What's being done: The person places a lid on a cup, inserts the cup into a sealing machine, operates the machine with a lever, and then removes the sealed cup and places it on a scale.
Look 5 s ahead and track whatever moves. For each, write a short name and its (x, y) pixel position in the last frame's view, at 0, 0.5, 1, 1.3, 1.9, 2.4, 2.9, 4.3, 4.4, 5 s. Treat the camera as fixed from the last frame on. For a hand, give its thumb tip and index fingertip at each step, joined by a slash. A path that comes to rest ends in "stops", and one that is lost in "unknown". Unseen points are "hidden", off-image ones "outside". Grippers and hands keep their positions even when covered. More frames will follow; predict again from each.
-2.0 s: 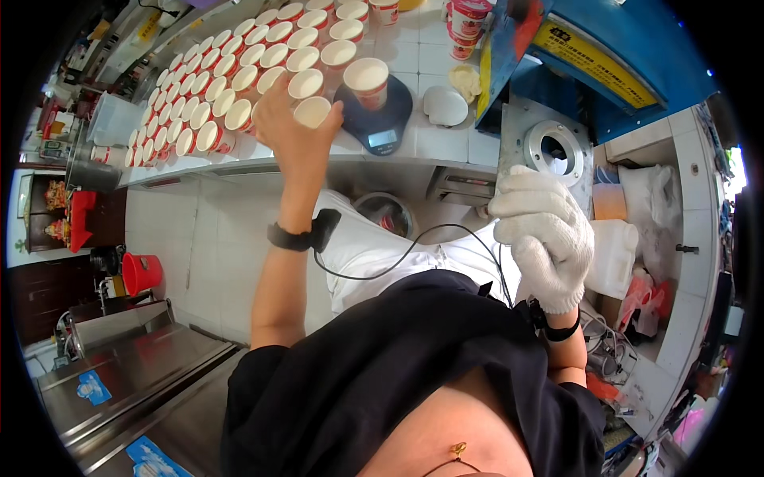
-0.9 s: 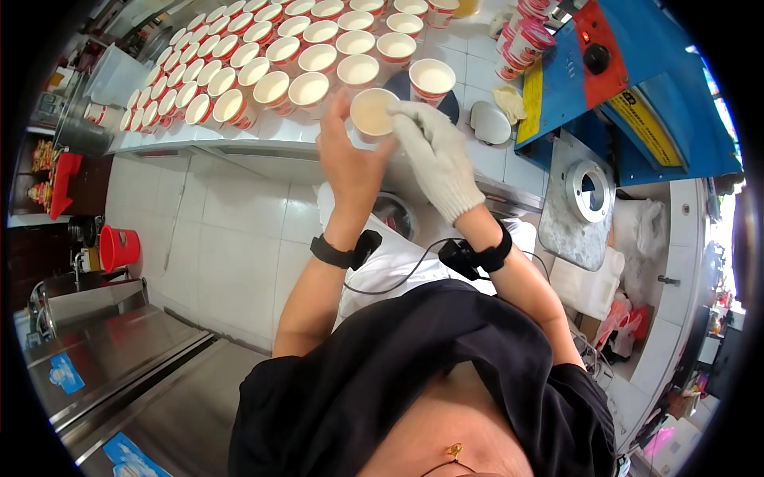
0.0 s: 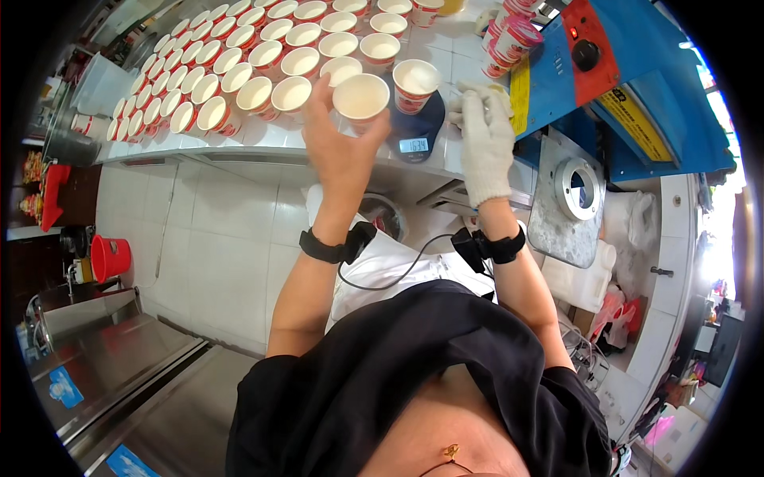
red and white paper cup: (361, 100) (360, 102) (362, 99) (363, 99) (344, 106) (337, 109) stops
red and white paper cup: (414, 85) (414, 85) (414, 85) (414, 85) (414, 85) (414, 85) (413, 80) (596, 208) (598, 211) (593, 200)
pale yellow cloth: (504, 98) (504, 98) (504, 98) (504, 98) (504, 98) (504, 98) (504, 98) (492, 99) (484, 94) (569, 245)
left hand: (385, 113)/(328, 76) (384, 117)/(329, 80) (385, 113)/(333, 75) (387, 112)/(337, 76) (361, 121)/(316, 90) (351, 130)/(305, 106) (429, 96)/(396, 46) (490, 106)/(491, 93) (478, 100)/(476, 94) (583, 223)/(589, 218)
right hand: (471, 95)/(459, 88) (473, 96)/(457, 89) (481, 95)/(464, 87) (482, 96)/(464, 86) (365, 131)/(365, 115) (438, 150)/(448, 116) (548, 214)/(557, 174) (572, 215)/(624, 189) (573, 217)/(626, 190) (568, 208)/(626, 182)

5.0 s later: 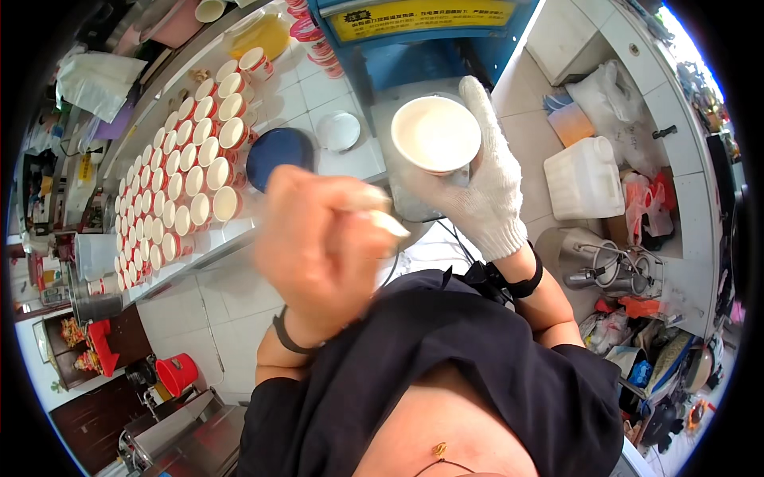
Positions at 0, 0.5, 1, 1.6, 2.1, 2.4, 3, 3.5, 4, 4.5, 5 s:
red and white paper cup: (436, 136) (427, 135) (473, 130) (459, 106) (451, 114) (444, 122) (438, 121) (438, 121) (438, 121) hidden hidden
pale yellow cloth: (384, 223) (463, 167) (316, 95) (332, 90) stops
pink foil lid: hidden hidden hidden hidden hidden hidden (337, 128) (340, 101) (452, 138) (443, 129) (440, 128)
left hand: (352, 203)/(360, 191) (448, 186)/(454, 169) (290, 68)/(287, 64) (457, 138)/(436, 68) (453, 140)/(435, 93) (446, 140)/(424, 100) (338, 152)/(338, 149) (336, 136)/(333, 134) (426, 161)/(413, 136) (442, 184)/(437, 138) (441, 176)/(428, 138)
right hand: (411, 167)/(468, 83) (426, 162)/(453, 95) (440, 155)/(499, 86) (434, 136)/(469, 63) (451, 139)/(452, 74) (488, 152)/(497, 81) (571, 138)/(570, 108) (511, 142)/(512, 107) (474, 139)/(473, 108) (467, 125)/(467, 100) (458, 134)/(457, 107)

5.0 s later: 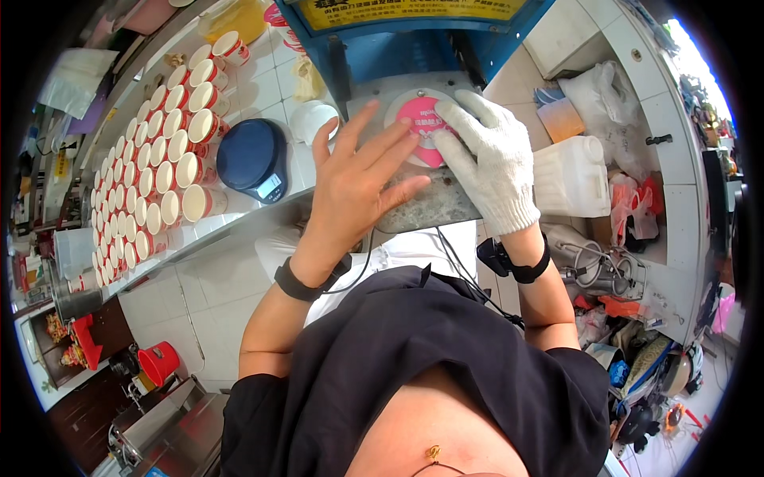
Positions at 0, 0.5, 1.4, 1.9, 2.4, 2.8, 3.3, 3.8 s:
metal sliding tray with cup holder ring: (424, 165) (424, 165) (424, 165) (424, 165) (427, 131) (414, 90) (405, 65) (406, 63)
left hand: (422, 182)/(411, 140) (417, 153)/(415, 142) (401, 156)/(404, 139) (411, 240)/(354, 128) (411, 216)/(326, 101) (395, 156)/(288, 65) (379, 112)/(275, 54) (381, 103)/(295, 50)
right hand: (444, 136)/(445, 107) (443, 134)/(446, 110) (443, 134)/(445, 110) (470, 227)/(517, 123) (461, 214)/(507, 105) (446, 147)/(497, 68) (438, 99)/(465, 60) (439, 92)/(461, 63)

